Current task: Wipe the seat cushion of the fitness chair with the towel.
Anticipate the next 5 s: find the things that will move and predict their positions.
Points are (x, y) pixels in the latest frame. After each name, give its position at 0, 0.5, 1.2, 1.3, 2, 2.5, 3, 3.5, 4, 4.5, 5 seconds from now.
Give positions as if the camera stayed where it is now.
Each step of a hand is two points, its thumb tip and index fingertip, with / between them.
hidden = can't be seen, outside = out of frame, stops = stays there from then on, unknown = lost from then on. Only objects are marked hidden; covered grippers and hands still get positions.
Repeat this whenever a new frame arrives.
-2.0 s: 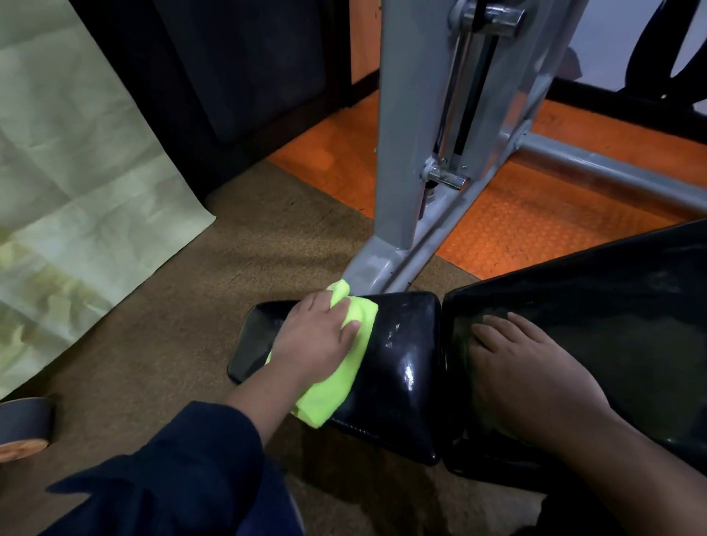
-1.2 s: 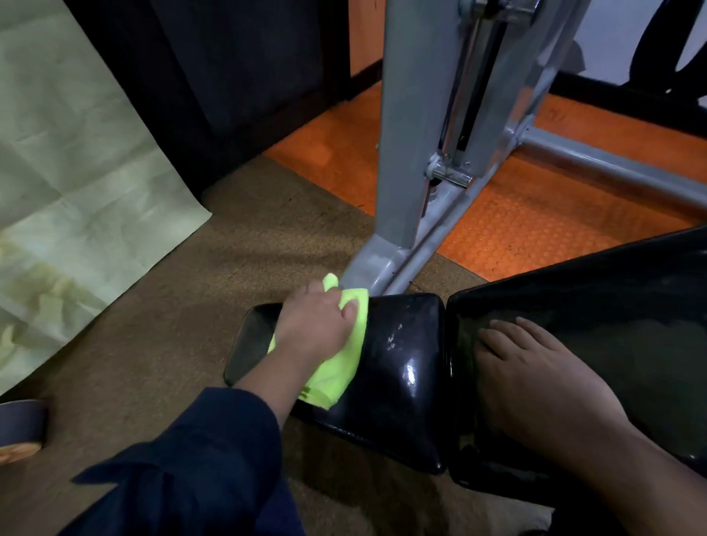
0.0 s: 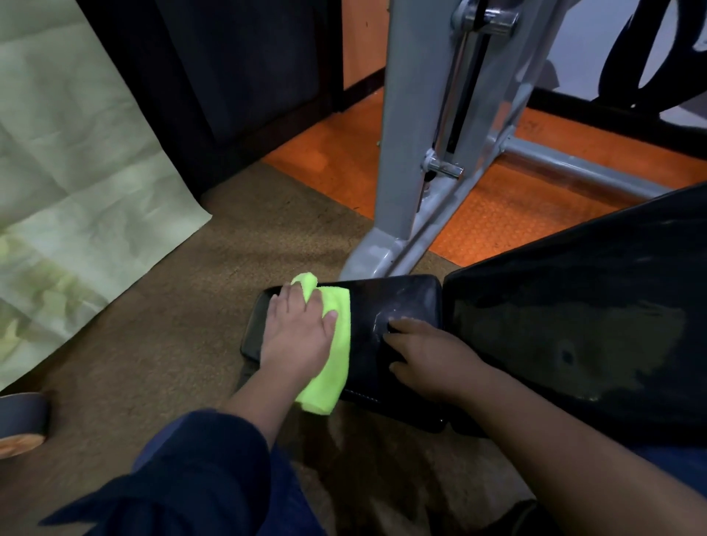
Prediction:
neon green towel: (325, 347) (302, 360) (297, 344) (297, 350) (304, 359) (293, 361) (298, 338) (294, 326) (286, 324) (277, 337) (269, 362)
left hand: (331, 310)/(314, 289) (285, 300)/(287, 279) (253, 307)/(261, 307) (250, 306)/(259, 309) (250, 305)/(258, 310) (251, 303)/(257, 309) (248, 303)/(255, 305) (243, 306)/(251, 301) (241, 302)/(248, 296) (240, 305)/(250, 301) (228, 305)/(239, 297)
right hand: (392, 360)/(385, 337) (307, 344)/(314, 303) (285, 329)/(295, 308) (285, 342)/(292, 316) (305, 400)/(292, 344) (297, 391)/(286, 351) (281, 327)/(301, 305) (282, 303)/(297, 281) (271, 301)/(282, 282) (264, 321)/(266, 299) (265, 367)/(263, 335)

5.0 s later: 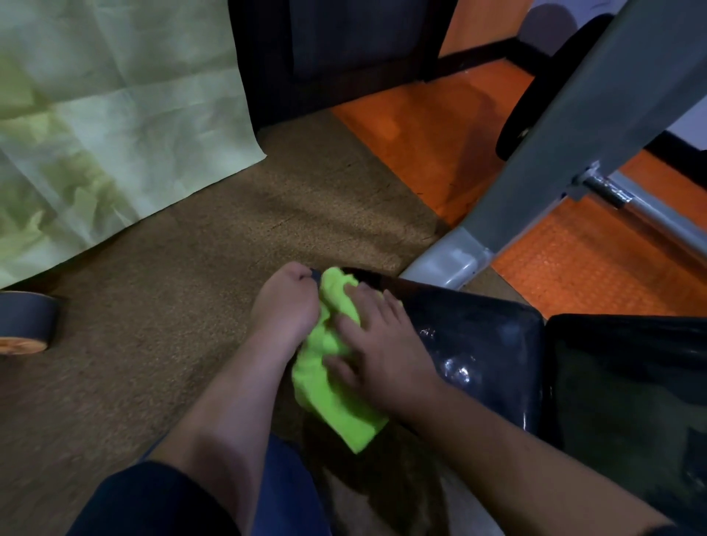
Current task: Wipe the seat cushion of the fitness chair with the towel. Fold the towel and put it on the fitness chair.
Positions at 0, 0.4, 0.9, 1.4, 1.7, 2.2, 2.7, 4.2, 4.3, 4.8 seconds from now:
neon green towel: (337, 359) (339, 361) (342, 364) (352, 361) (354, 339) (345, 317) (334, 305) (475, 367) (513, 377) (662, 310)
left hand: (305, 277)/(314, 268) (297, 278)/(308, 269) (303, 279)/(315, 275) (314, 280)/(325, 276) (315, 277)/(325, 275) (320, 274)/(328, 272) (312, 272)/(319, 265) (462, 336)/(445, 317) (511, 334)/(493, 306) (663, 245)/(640, 242)
right hand: (333, 363)/(336, 324) (347, 397)/(334, 347) (350, 381)/(339, 342) (359, 356)/(355, 324) (360, 322)/(361, 294) (347, 293)/(352, 270) (333, 278)/(336, 256) (516, 311)/(494, 295) (566, 325)/(508, 322) outside

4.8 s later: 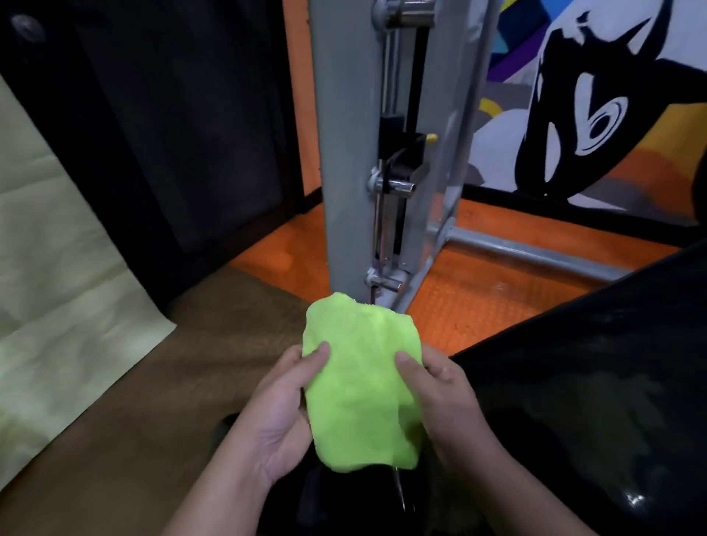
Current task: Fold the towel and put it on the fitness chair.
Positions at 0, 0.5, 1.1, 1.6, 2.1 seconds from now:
neon green towel: (361, 382) (560, 218) hidden hidden outside
left hand: (331, 351)/(340, 344) (552, 165)/(534, 197) unknown
right hand: (397, 359)/(384, 354) (601, 196)/(595, 183) unknown

